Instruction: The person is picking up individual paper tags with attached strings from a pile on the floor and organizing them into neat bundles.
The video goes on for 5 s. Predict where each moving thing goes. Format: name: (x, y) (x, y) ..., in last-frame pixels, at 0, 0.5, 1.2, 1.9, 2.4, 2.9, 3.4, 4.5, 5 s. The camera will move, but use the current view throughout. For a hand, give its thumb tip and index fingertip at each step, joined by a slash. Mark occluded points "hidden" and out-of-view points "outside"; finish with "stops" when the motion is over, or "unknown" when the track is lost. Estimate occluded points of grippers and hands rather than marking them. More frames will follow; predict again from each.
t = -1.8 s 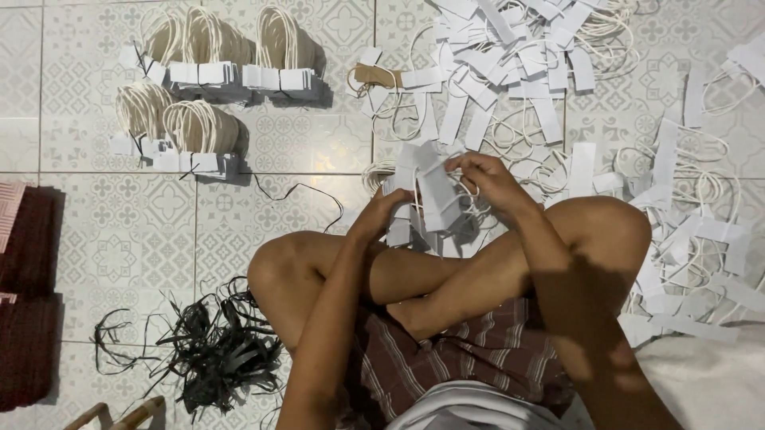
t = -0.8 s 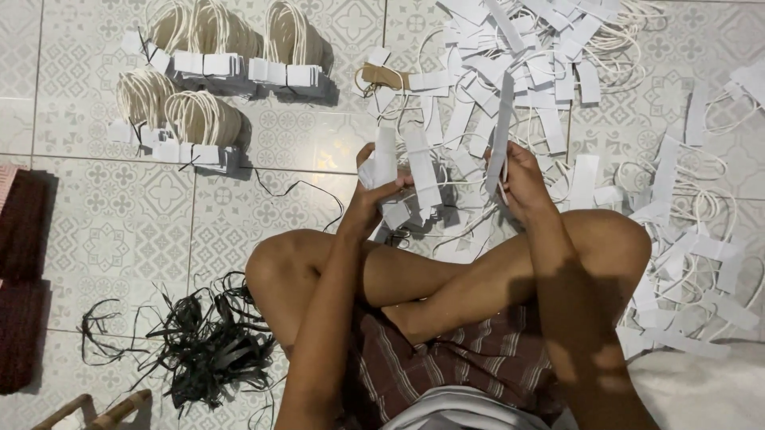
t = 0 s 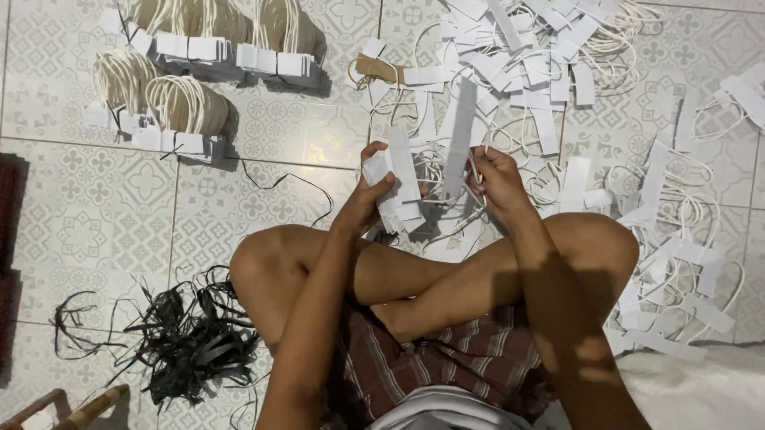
white paper tag with string loop: (460, 137) (411, 166) (411, 166) (403, 178) (463, 255) (436, 269) (436, 267) (432, 260) (442, 199)
left hand: (393, 172)/(386, 146) (394, 163)/(383, 132) (401, 165)/(406, 154) (404, 192)/(392, 156) (397, 186)/(388, 152) (401, 193)/(395, 154) (402, 194)/(398, 153) (402, 191)/(400, 147) (418, 199)/(405, 142)
right hand: (478, 143)/(470, 163) (456, 160)/(451, 168) (448, 172)/(445, 174) (440, 181)/(437, 177) (460, 166)/(440, 169) (423, 194)/(407, 173) (425, 192)/(411, 170) (425, 189)/(408, 169) (474, 161)/(464, 159)

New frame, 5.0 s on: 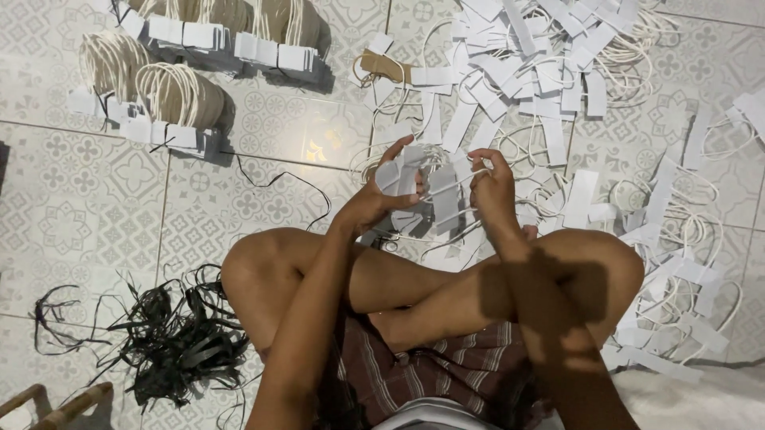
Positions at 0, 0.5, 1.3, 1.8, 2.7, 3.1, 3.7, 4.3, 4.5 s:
bundle of white paper tags with strings: (404, 188) (418, 197) (414, 210) (421, 222) (422, 221) (423, 216) (412, 190) stops
white paper tag with string loop: (445, 198) (422, 196) hidden hidden hidden hidden hidden hidden hidden
left hand: (422, 200)/(410, 138) (429, 209)/(413, 163) (420, 223)/(432, 173) (421, 236)/(439, 204) (407, 200)/(453, 186) (423, 218)/(440, 184) (410, 202)/(421, 148) (419, 185)/(416, 150) (432, 202)/(426, 151)
right hand: (481, 161)/(471, 157) (474, 176)/(470, 163) (432, 208)/(429, 178) (434, 199)/(440, 193) (452, 199)/(451, 199) (444, 194)/(443, 172) (420, 216)/(432, 172) (420, 205)/(440, 160) (416, 217)/(428, 177)

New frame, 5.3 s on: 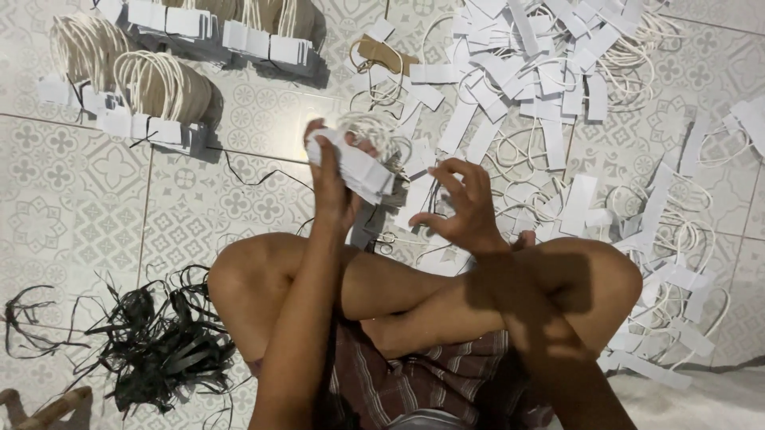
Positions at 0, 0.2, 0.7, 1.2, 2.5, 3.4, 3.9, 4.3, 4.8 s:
bundle of white paper tags with strings: (356, 161) (399, 184) (419, 193) (413, 196) (258, 136) (280, 145) (366, 172) (392, 194) (399, 203)
white paper tag with string loop: (371, 134) (371, 134) (371, 134) (371, 134) (371, 129) (409, 142) (415, 191) (382, 249) (372, 254)
left hand: (313, 135)/(321, 124) (403, 161)/(400, 137) (421, 217)/(427, 147) (425, 217)/(430, 150) (233, 101)/(228, 95) (256, 114)/(258, 113) (386, 169)/(360, 131) (403, 206)/(398, 150) (400, 186)/(416, 165)
right hand: (406, 224)/(429, 167) (395, 235)/(412, 178) (396, 226)/(392, 222) (394, 232)/(385, 220) (377, 146)/(411, 124) (421, 140)/(416, 132) (388, 188)/(402, 184) (406, 212)/(451, 161) (436, 199)/(429, 195)

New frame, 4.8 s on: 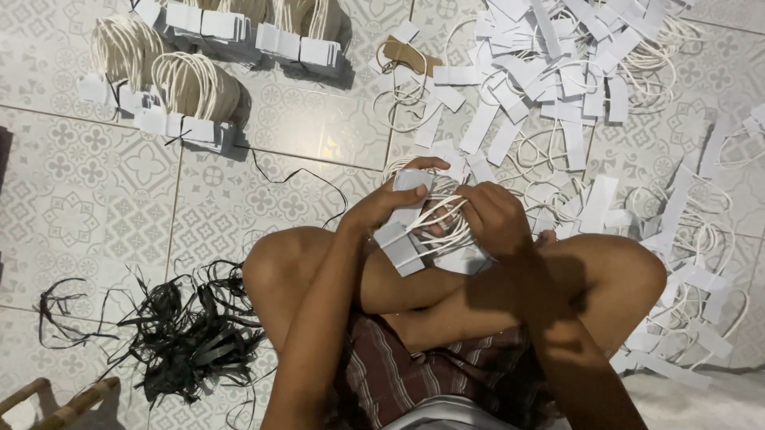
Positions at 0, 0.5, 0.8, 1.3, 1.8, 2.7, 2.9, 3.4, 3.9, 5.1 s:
bundle of white paper tags with strings: (421, 201) (415, 190) (376, 166) (302, 141) (321, 141) (401, 163) (428, 174) (452, 187) (411, 154) (397, 165)
white paper tag with string loop: (400, 247) (409, 204) hidden hidden hidden hidden hidden hidden hidden hidden
small stack of white tags with string loops: (402, 194) (402, 194) (402, 194) (402, 194) (398, 195) (495, 190) (475, 182) (481, 183) hidden hidden
left hand: (424, 183)/(437, 165) (411, 193)/(421, 129) (368, 149)/(375, 136) (285, 115)/(280, 103) (314, 116)/(290, 104) (421, 157)/(411, 130) (445, 214)/(434, 146) (474, 234)/(464, 161) (425, 162)/(394, 114) (406, 157)/(376, 124)
right hand: (459, 197)/(452, 192) (469, 178)/(461, 176) (428, 187)/(444, 147) (400, 180)/(391, 132) (410, 170)/(399, 162) (492, 136)/(502, 132) (493, 141)/(504, 133) (474, 155)/(486, 141) (437, 149)/(469, 133) (386, 223)/(406, 140)

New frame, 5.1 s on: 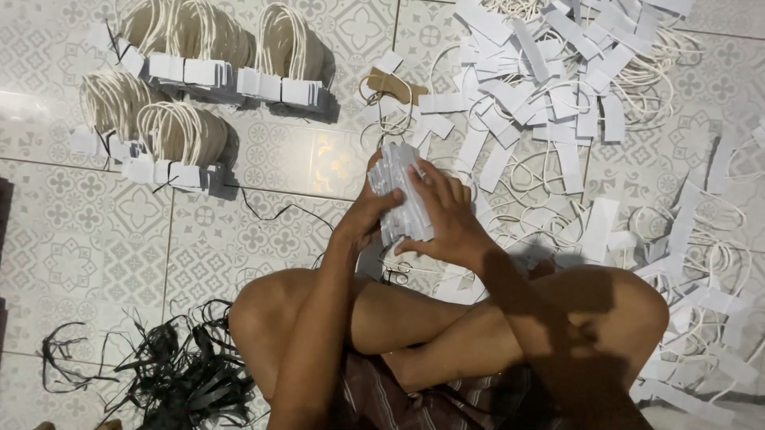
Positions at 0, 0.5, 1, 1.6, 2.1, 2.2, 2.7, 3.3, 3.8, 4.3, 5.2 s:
bundle of white paper tags with strings: (402, 193) (388, 198) (403, 207) (402, 205) (403, 216) (402, 217) (403, 217) (404, 218) (402, 216) (404, 215) (384, 183)
left hand: (409, 187)/(381, 151) (400, 197)/(379, 153) (417, 221)/(401, 158) (417, 218)/(394, 149) (417, 226)/(402, 150) (415, 211)/(401, 148) (412, 224)/(395, 149) (414, 225)/(398, 150) (415, 224)/(400, 146) (413, 227)/(397, 149) (396, 178)/(354, 152)
right hand: (393, 253)/(409, 168) (390, 258)/(405, 171) (394, 259)/(410, 166) (404, 248)/(413, 166) (403, 252)/(408, 177) (406, 252)/(402, 180) (400, 257)/(396, 185) (401, 252)/(402, 184) (393, 257)/(407, 175) (396, 252)/(394, 187) (387, 225)/(391, 187)

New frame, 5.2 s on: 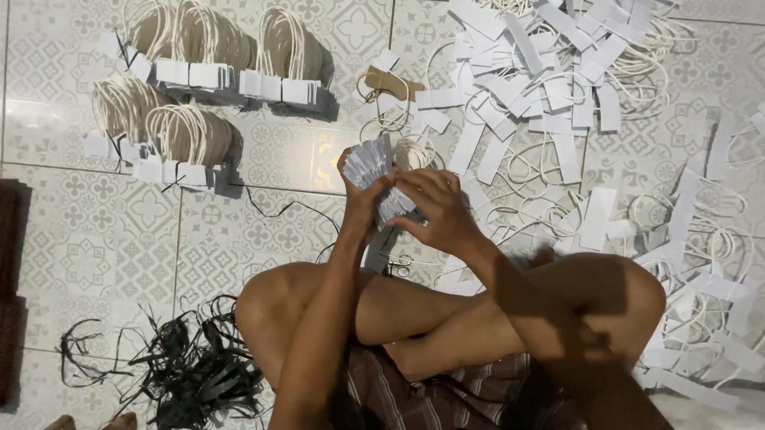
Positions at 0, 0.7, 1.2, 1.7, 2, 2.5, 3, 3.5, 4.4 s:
bundle of white paper tags with strings: (385, 179) (384, 175) (409, 193) (392, 175) (396, 176) (390, 182) (379, 203) (445, 352) outside
white paper tag with string loop: hidden hidden hidden (476, 192) (474, 192) (467, 196) (493, 151) (461, 401) hidden
left hand: (397, 174)/(356, 149) (408, 176)/(354, 147) (423, 205)/(393, 152) (398, 172)/(379, 146) (407, 173)/(372, 143) (403, 176)/(364, 149) (391, 200)/(350, 163) (448, 388)/(431, 262) outside/(415, 364)
right hand: (388, 220)/(391, 183) (411, 190)/(409, 183) (409, 192)/(410, 154) (541, 171)/(543, 170) (522, 194)/(521, 185) (495, 184)/(504, 190) (539, 156)/(531, 157) (505, 318)/(492, 316) outside

